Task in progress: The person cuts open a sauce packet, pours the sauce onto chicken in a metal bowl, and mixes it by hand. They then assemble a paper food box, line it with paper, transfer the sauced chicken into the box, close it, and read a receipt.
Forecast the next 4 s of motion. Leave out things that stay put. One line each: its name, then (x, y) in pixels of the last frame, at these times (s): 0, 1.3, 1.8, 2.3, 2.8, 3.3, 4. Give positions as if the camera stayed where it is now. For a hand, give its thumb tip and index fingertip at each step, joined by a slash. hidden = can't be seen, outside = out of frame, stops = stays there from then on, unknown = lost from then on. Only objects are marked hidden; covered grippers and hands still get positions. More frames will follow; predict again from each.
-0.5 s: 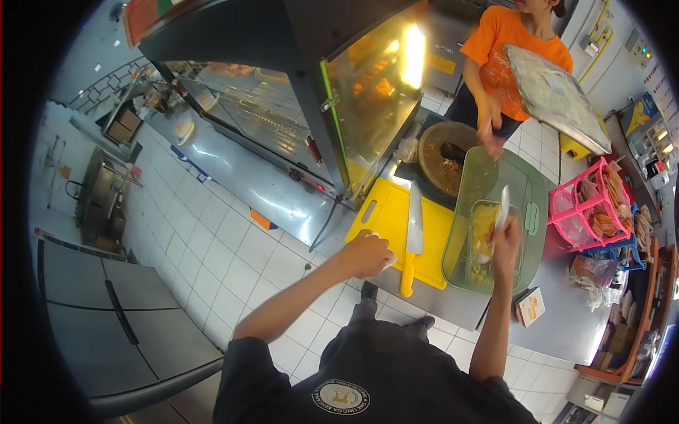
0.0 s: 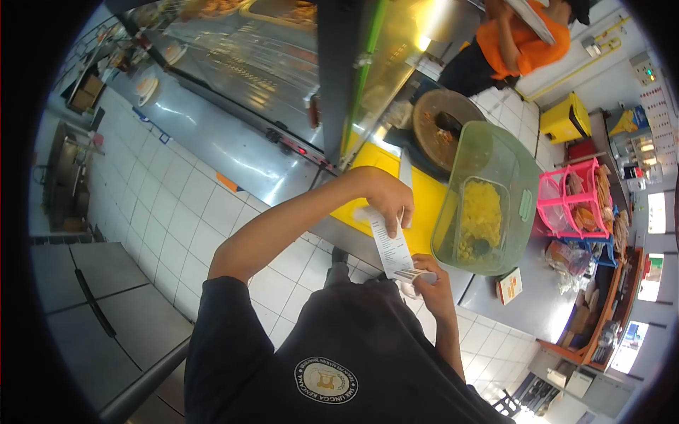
long white receipt: (393, 250) (513, 288) (515, 296) (533, 300) (429, 304) (199, 257) (124, 14)
white receipt with dark header: (362, 214) (477, 296) (492, 291) stops
left hand: (389, 236)/(401, 224) (485, 299)/(487, 291) (498, 302)/(507, 280) (502, 308)/(515, 277) (414, 304)/(421, 302) (204, 271)/(190, 243) (128, 62)/(142, 51)
right hand: (412, 278)/(410, 269) (506, 300)/(527, 276) (508, 303)/(529, 289) (530, 300)/(537, 298) (429, 323)/(429, 306) (200, 242)/(199, 221) unknown

